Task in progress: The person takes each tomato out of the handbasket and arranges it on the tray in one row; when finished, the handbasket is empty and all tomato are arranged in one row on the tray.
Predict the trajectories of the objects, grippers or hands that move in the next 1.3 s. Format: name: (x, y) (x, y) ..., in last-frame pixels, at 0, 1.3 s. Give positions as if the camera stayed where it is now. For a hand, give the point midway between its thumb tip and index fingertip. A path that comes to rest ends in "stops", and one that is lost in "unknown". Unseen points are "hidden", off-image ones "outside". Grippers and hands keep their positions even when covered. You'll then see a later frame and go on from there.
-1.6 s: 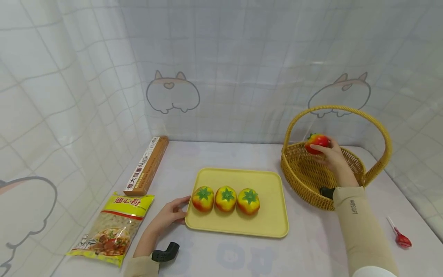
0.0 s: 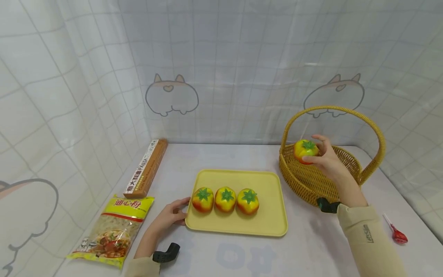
red and yellow tomato: (306, 152) (277, 189)
right hand: (304, 147) (270, 189)

